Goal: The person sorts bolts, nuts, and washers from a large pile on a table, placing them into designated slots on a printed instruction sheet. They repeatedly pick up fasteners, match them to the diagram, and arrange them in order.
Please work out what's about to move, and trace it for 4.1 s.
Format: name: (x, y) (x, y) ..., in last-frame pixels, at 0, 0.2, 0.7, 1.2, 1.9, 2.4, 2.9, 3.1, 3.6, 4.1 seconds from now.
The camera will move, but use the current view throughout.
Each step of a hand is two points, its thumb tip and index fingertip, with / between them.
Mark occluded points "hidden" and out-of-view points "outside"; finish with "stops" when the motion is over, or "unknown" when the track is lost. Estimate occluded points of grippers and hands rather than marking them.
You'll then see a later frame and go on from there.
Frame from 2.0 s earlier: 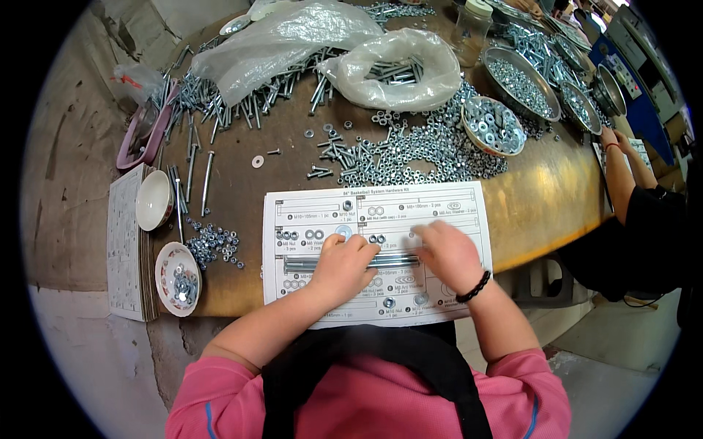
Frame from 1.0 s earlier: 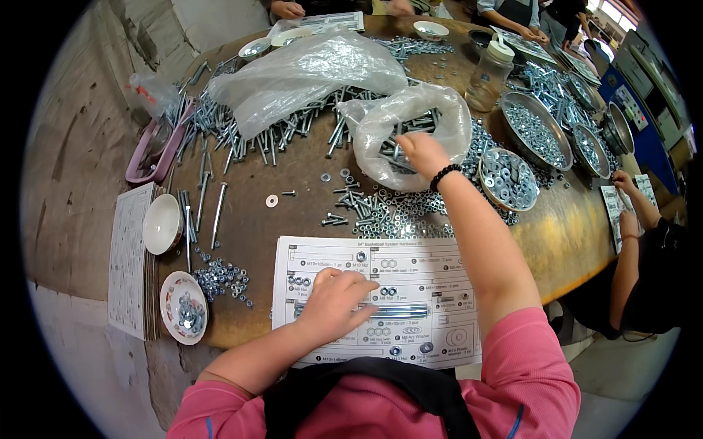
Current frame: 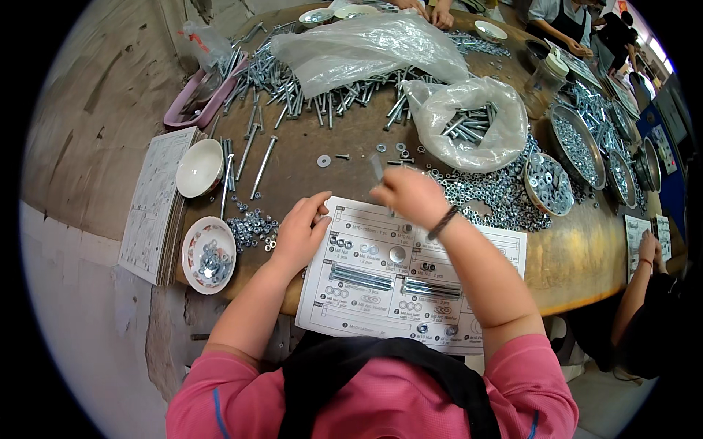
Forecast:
thick hex bolt: (378, 171) (349, 212) (368, 214) (368, 219) stops
long hex bolt: (264, 167) (264, 167) (264, 167) (264, 167) (261, 166) (299, 190) (356, 294) (358, 313) (363, 314) (573, 315)
left hand: (327, 222)/(328, 195) (328, 221)/(322, 184) (345, 219)/(346, 209) (335, 220)/(339, 207) (280, 174)/(267, 166) (309, 194)/(309, 192) (328, 287)/(332, 275) (325, 311)/(329, 297) (318, 309)/(321, 299) (305, 279)/(310, 262)
right hand: (377, 189)/(389, 187) (354, 220)/(365, 213) (385, 220)/(388, 213) (402, 223)/(404, 221) (422, 245)/(422, 236) (396, 267)/(398, 249) (394, 315)/(395, 306) (394, 325)/(394, 317) (414, 325)/(414, 321) (516, 322)/(522, 310)

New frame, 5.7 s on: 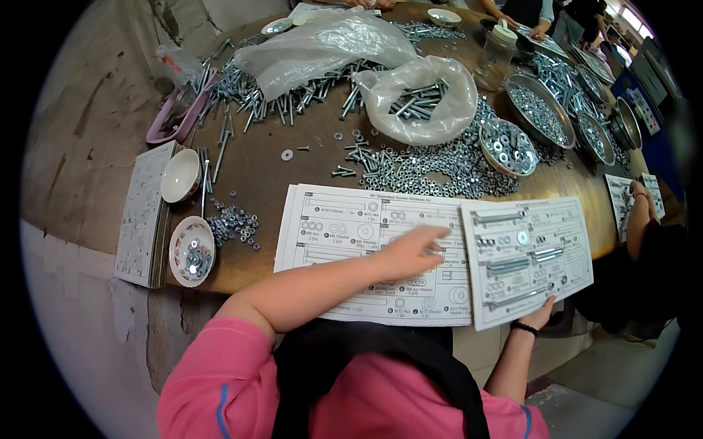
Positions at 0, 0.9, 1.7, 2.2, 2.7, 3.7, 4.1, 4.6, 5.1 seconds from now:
printed instruction sheet: (529, 258) (566, 246) stops
short small bolt: (303, 148) (316, 145) (349, 236) (441, 250) (452, 255) stops
small hex nut: hidden hidden (446, 193) (473, 220) (471, 253) stops
medium steel washers: (337, 136) (337, 136) (337, 136) (337, 136) (337, 136) (338, 136) (354, 133) (371, 151) (415, 275)
left hand: (442, 260)/(449, 236) (313, 151)/(316, 145) (343, 244)/(342, 237) (439, 258)/(439, 251) (442, 262)/(443, 255) (336, 140)/(332, 132) (353, 140)/(353, 130) (370, 158)/(363, 150) (405, 284)/(420, 257)
right hand: (553, 294)/(544, 279) (591, 292)/(589, 291) (454, 194)/(454, 195) (470, 225)/(472, 223) (470, 259)/(474, 254) (454, 217)/(456, 217) unknown

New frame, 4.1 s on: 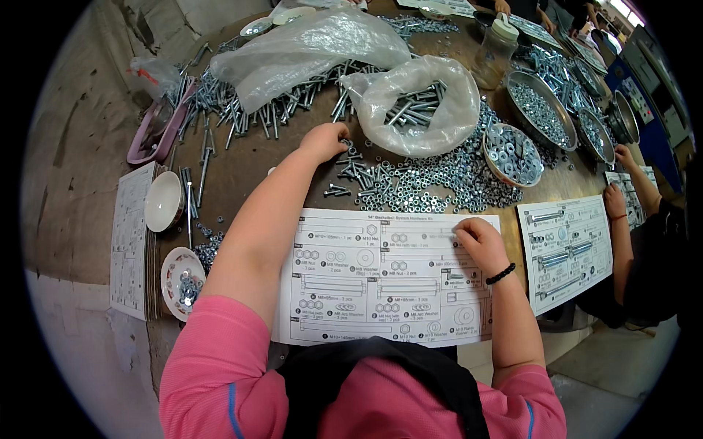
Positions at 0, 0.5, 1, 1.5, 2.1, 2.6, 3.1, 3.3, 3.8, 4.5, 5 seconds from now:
medium steel washers: (346, 143) (367, 167) (420, 301) (435, 324) stops
large hex nut: hidden hidden hidden hidden hidden (368, 144) (355, 146) (363, 140) (355, 167) (369, 228) (368, 228)
large hex nut: hidden hidden hidden hidden hidden hidden hidden hidden (361, 169) (379, 229) (400, 327)
long hex bolt: (189, 215) (189, 215) (189, 215) (189, 215) (189, 215) (189, 215) (189, 215) (189, 215) (194, 212) (210, 185) (299, 258)
left hand: (345, 150)/(345, 138) (365, 173)/(358, 165) (410, 308)/(424, 280) (391, 317)/(402, 280) (390, 301)/(397, 269) (346, 264)/(346, 247) (299, 238)/(298, 221) (218, 200)/(213, 196) (200, 208)/(199, 196) (212, 189)/(209, 179) (290, 269)/(292, 255)

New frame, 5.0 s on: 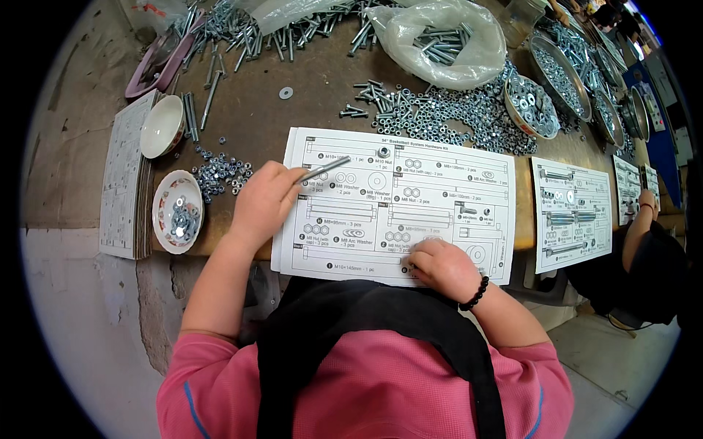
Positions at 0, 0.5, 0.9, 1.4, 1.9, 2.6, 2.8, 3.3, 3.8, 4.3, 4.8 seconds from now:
long hex bolt: (309, 176) (357, 250) (345, 256) (345, 257) (351, 259) stops
large flat washer: (286, 93) (286, 93) (286, 93) (286, 93) (286, 93) (376, 185) stops
thick hex bolt: hidden hidden hidden hidden hidden hidden hidden hidden hidden (429, 43) (332, 136)
left hand: (296, 190)/(300, 175) (339, 256)/(346, 243) (309, 269)/(310, 243) (306, 266)/(308, 248) (283, 107)/(278, 93) (374, 186)/(374, 180) (367, 183)/(375, 174) (358, 193)/(375, 181) (302, 184)/(310, 167) (306, 187)/(313, 171) (297, 168)/(295, 140)
right hand: (415, 271)/(411, 261) (405, 260)/(403, 243) (392, 265)/(393, 255) (397, 266)/(398, 257) (419, 206)/(422, 196) (413, 210)/(417, 202) (403, 219)/(408, 211) (405, 219)/(406, 209) (433, 51)/(427, 44) (431, 44)/(433, 43) (343, 138)/(347, 131)

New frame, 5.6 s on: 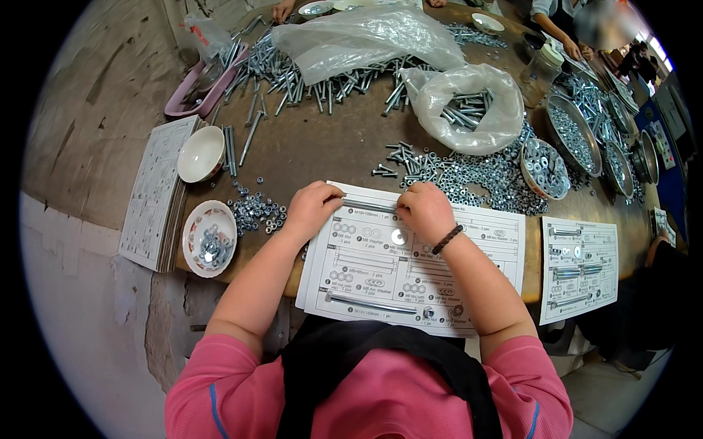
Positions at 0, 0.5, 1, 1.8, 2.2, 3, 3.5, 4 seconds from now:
pair of hex nuts: hidden hidden (283, 221) (364, 210) (434, 244) (428, 248) stops
three hex nuts: hidden hidden (280, 240) (284, 245) (286, 246) (348, 227) stops
left hand: (340, 203)/(339, 195) (273, 240)/(272, 226) (285, 246)/(277, 232) (284, 251)/(281, 241) (284, 256)/(284, 243) (348, 233)/(352, 221) (348, 238)/(358, 222) (227, 225)/(226, 217)
right hand: (402, 210)/(404, 207) (335, 238)/(337, 236) (292, 225)/(288, 221) (365, 219)/(363, 209) (434, 250)/(433, 242) (438, 271)/(439, 259) (430, 275)/(431, 264) (418, 275)/(417, 265)

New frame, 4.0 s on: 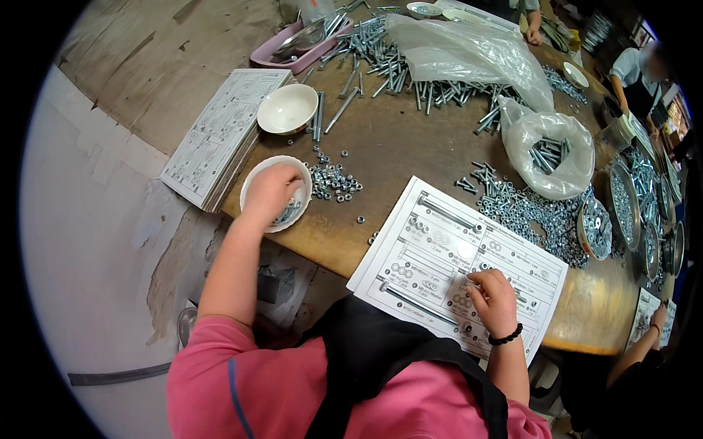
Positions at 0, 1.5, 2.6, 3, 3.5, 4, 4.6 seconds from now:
pair of small washers: hidden (269, 183) (443, 232) stops
left hand: (298, 185)/(299, 178) (272, 189)/(266, 182) (437, 233)/(439, 227) (421, 237)/(430, 236) (421, 232)/(431, 228) (382, 107)/(373, 98) (388, 99)/(376, 97)

